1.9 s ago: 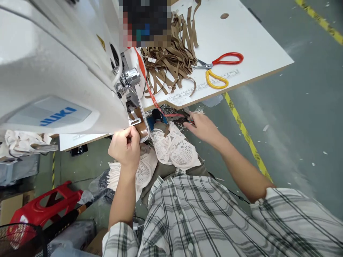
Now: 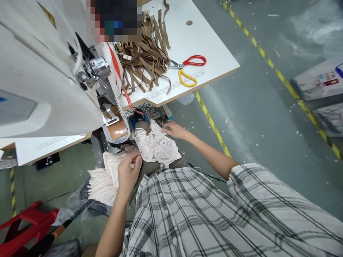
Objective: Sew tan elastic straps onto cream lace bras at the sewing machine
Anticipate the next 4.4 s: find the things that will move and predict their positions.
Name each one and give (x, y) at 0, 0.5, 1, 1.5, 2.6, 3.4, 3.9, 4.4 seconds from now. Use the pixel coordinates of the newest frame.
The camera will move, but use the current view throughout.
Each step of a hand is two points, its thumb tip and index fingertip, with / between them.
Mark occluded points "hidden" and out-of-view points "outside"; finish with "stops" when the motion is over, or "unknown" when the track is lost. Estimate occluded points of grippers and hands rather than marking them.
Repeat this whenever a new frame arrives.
cream lace bra: (158, 147) (150, 161) (149, 166) (147, 172) (147, 173) (139, 161) (122, 158) (123, 154)
tan elastic strap: hidden hidden hidden (140, 106) (138, 141) (128, 143) (120, 131) hidden
left hand: (139, 157)/(141, 155) (133, 152)/(140, 150) unknown
right hand: (159, 127)/(161, 128) (135, 152)/(136, 154) (138, 93)/(132, 89) (145, 106)/(142, 107) (137, 140)/(135, 144) (126, 132)/(127, 139) (108, 113)/(112, 115) (106, 114)/(116, 116)

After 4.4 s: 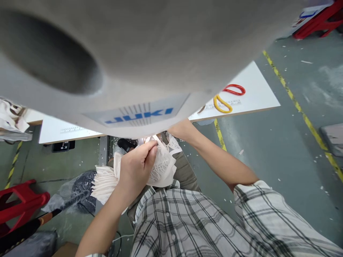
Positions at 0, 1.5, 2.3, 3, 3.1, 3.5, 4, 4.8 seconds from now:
cream lace bra: (161, 164) (157, 164) (152, 153) (147, 151) (148, 151) (155, 149) (162, 148) (162, 165)
tan elastic strap: hidden (161, 130) (159, 119) (156, 119) (156, 119) (160, 131) (161, 131) (174, 140)
left hand: (153, 148)/(158, 143) (151, 142)/(154, 138) (147, 148)/(150, 144) (142, 146)/(141, 137) (142, 147)/(141, 138) (150, 154)/(149, 144) (165, 157)/(161, 140) (165, 162)/(161, 163)
right hand: (151, 119)/(158, 122) (155, 118)/(159, 118) (154, 117)/(153, 118) (151, 116)/(151, 117) (152, 117)/(152, 118) (159, 122)/(156, 124) (156, 119)/(160, 124) (175, 143)/(168, 145)

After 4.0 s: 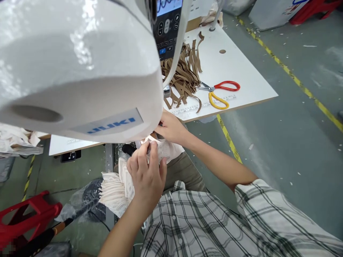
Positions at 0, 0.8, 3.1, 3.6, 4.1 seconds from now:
cream lace bra: (163, 151) (164, 167) hidden (77, 122) (77, 122)
cream lace bra: (176, 150) (176, 150) (176, 150) (165, 164) (147, 195)
tan elastic strap: (155, 134) (168, 142) hidden hidden hidden
stack of cream lace bras: (119, 188) (119, 188) hidden (91, 136) (94, 137)
left hand: (162, 158)/(155, 143) (163, 163)/(160, 165) unknown
right hand: (150, 124)/(153, 128) (168, 144)/(164, 147) (60, 172)/(58, 145) (155, 160)/(157, 149) (132, 207)/(145, 199)

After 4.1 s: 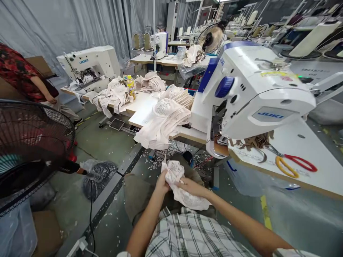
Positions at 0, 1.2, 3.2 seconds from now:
cream lace bra: (184, 187) (97, 81) (148, 79)
left hand: (168, 165)/(172, 169) (96, 96)/(99, 102) (63, 39)/(62, 39)
right hand: (174, 182)/(183, 187) (138, 71)/(140, 80) (140, 72)/(148, 80)

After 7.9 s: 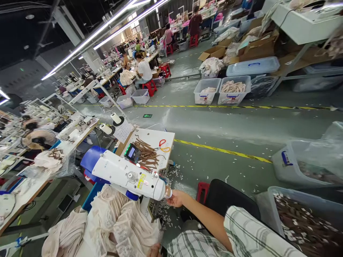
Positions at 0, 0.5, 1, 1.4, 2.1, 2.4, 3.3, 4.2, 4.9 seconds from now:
small metal bobbin case: hidden hidden (174, 233) outside outside outside hidden hidden hidden

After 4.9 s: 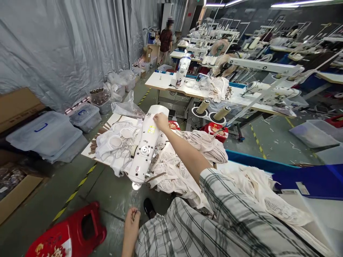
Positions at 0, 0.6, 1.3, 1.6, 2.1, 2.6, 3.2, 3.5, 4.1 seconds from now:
small metal bobbin case: (134, 213) (130, 217) (132, 219) (130, 222) (129, 225) (133, 226) (131, 226) (133, 226) (134, 226)
left hand: (139, 208)/(138, 212) (136, 211)/(135, 214) (137, 214)/(136, 216) (135, 218)/(134, 217) (135, 218)/(135, 219) (138, 221)/(137, 222) stops
right hand: (154, 118)/(154, 118) (148, 151)/(148, 150) (144, 154)/(147, 155) (145, 150)/(149, 151) (145, 153)/(149, 154) (144, 150)/(149, 151) (144, 153)/(148, 153) (147, 149)/(150, 149) (146, 149)/(150, 149)

